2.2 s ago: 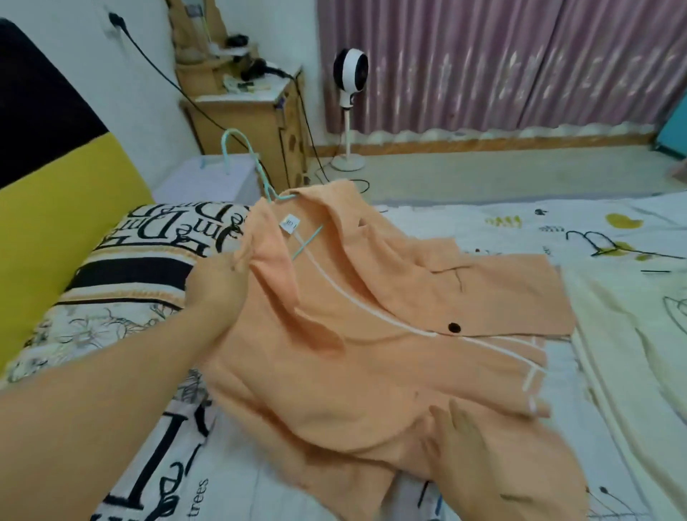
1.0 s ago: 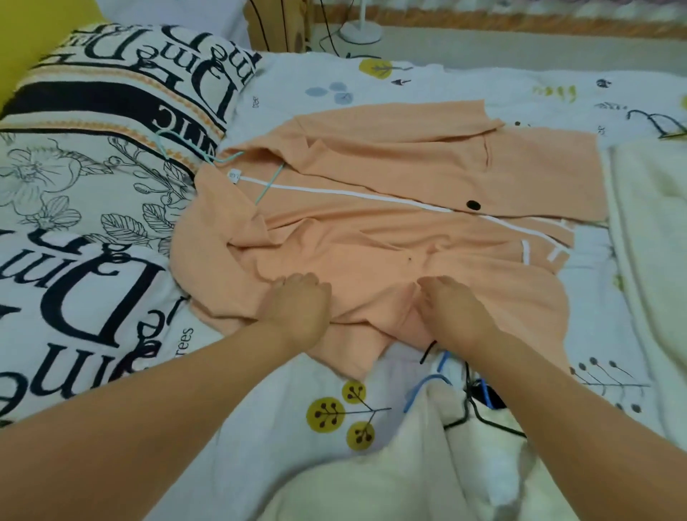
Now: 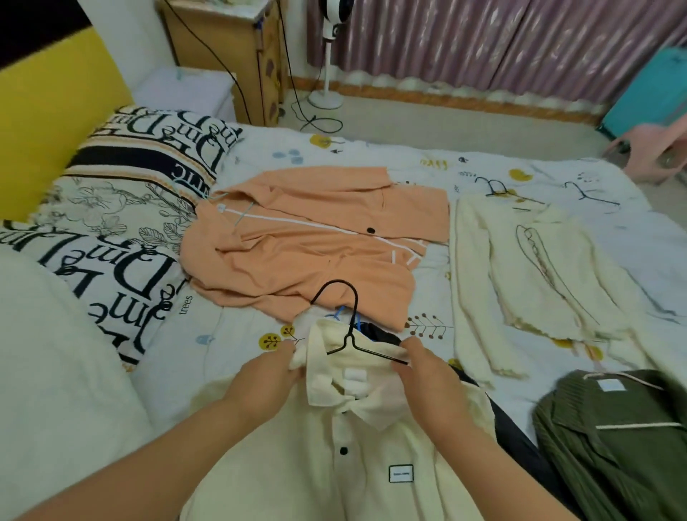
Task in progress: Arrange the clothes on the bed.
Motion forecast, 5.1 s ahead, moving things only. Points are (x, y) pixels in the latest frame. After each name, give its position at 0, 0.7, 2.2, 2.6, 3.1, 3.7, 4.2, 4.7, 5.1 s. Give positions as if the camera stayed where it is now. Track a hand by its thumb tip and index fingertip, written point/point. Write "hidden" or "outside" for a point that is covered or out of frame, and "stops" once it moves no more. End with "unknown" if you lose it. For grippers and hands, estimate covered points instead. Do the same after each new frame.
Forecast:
cream polo shirt on hanger: (346, 462) outside hidden hidden hidden hidden outside outside outside
left hand: (307, 361)/(295, 354) outside unknown

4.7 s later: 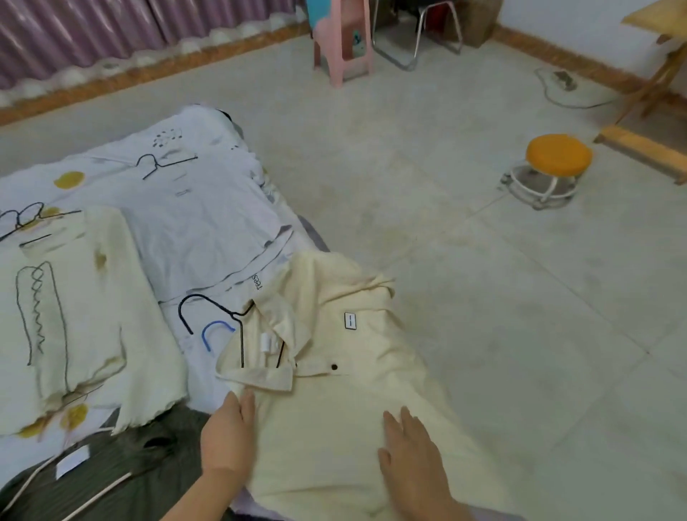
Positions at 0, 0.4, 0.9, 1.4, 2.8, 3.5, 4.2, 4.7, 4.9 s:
cream polo shirt on hanger: (343, 397) (314, 396) stops
left hand: (243, 392)/(239, 424) (291, 447)/(284, 405) (299, 493)/(294, 469) outside unknown
right hand: (379, 437)/(383, 397) (359, 455)/(360, 425) (379, 499)/(380, 474) outside unknown

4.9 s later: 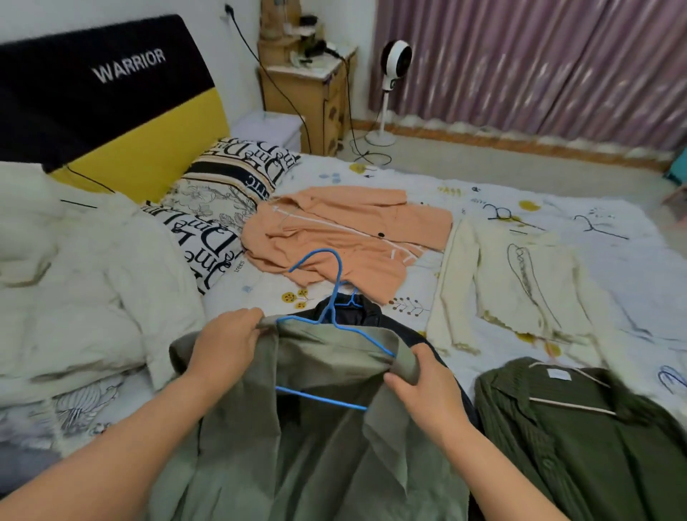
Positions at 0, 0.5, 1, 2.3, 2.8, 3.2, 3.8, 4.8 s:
sage green jacket on hanger: (317, 446) outside outside hidden outside (663, 497) (617, 505) (617, 505)
left hand: (257, 327)/(254, 329) (155, 406)/(149, 420) unknown
right hand: (383, 372)/(400, 359) (443, 509)/(427, 465) unknown

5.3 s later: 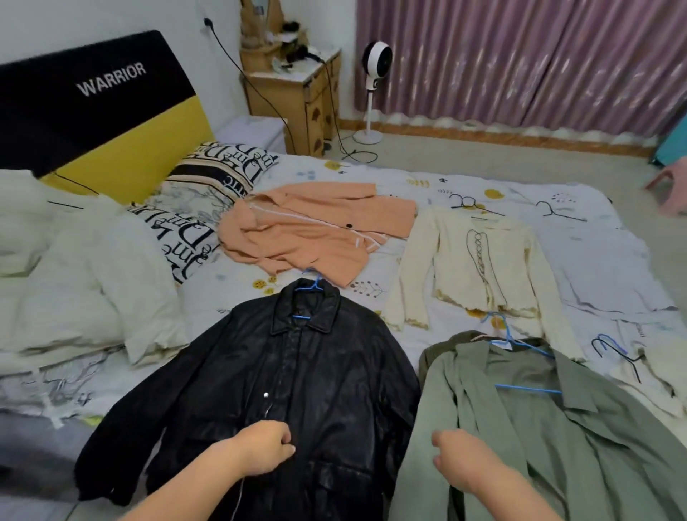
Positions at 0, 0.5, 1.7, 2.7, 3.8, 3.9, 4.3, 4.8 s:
black leather jacket on hanger: (279, 403) (279, 403) (298, 363) (244, 344) outside outside outside (49, 212)
left hand: (295, 442)/(289, 440) (207, 370)/(207, 364) (266, 330)/(256, 331) (177, 280)/(176, 255) outside outside outside outside
right hand: (439, 447)/(435, 442) (306, 384)/(313, 378) (318, 317)/(339, 306) (269, 293)/(274, 295) (61, 152)/(74, 135) (67, 179)/(85, 158) (89, 180)/(89, 180) (101, 193)/(117, 191)

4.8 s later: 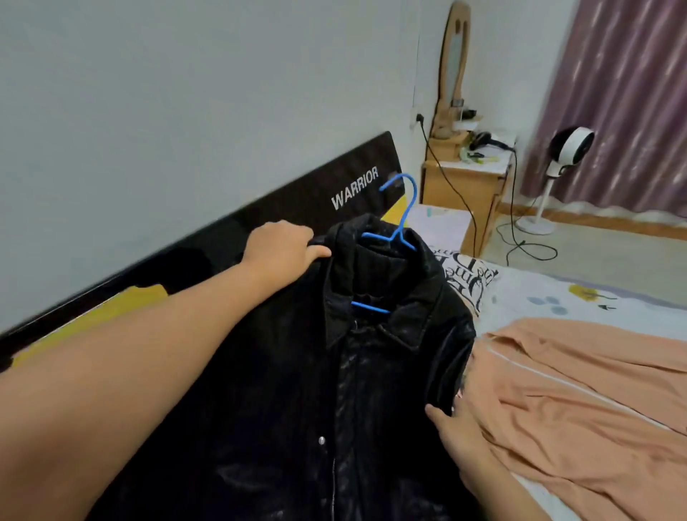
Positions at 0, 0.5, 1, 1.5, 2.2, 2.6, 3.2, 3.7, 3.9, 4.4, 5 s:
black leather jacket on hanger: (327, 408) (318, 433) (304, 467) (304, 467) (304, 467) (304, 467) (304, 467) (304, 467) (304, 467) hidden hidden
left hand: (332, 245)/(300, 247) (304, 314)/(296, 306) (310, 399)/(320, 365) (372, 454)/(366, 447) outside outside outside outside outside unknown
right hand: (425, 408)/(432, 395) (348, 459)/(375, 420) (360, 454)/(377, 418) (432, 501)/(436, 495) outside outside outside outside unknown

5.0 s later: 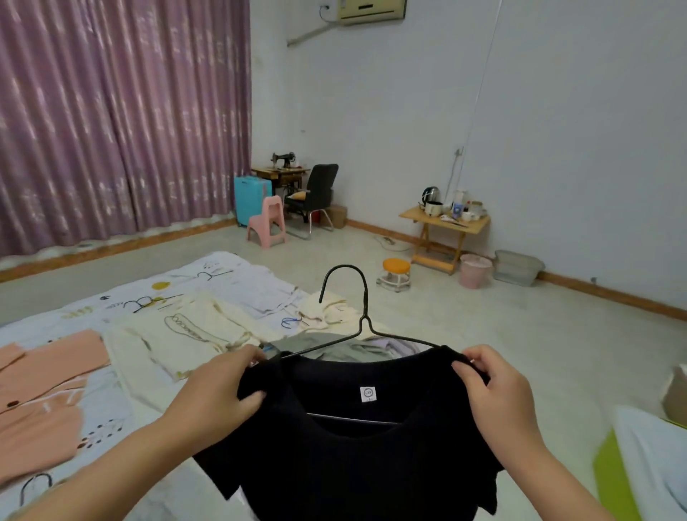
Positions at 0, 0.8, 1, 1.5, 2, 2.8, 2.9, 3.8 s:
black T-shirt on hanger: (354, 457) (407, 287) (405, 267) (412, 235) (364, 219) (319, 203) (316, 203) (268, 260)
left hand: (264, 388)/(269, 360) (352, 259)/(347, 262) (356, 245)/(352, 248) (358, 220)/(358, 224) (316, 204)/(312, 208) (280, 189)/(274, 192) (277, 191)/(272, 194) (231, 251)/(226, 252)
right hand: (453, 361)/(454, 365) (469, 257)/(461, 265) (456, 247)/(450, 249) (423, 208)/(420, 211) (372, 193)/(371, 196) (325, 182)/(323, 184) (322, 184)/(319, 185) (276, 242)/(274, 241)

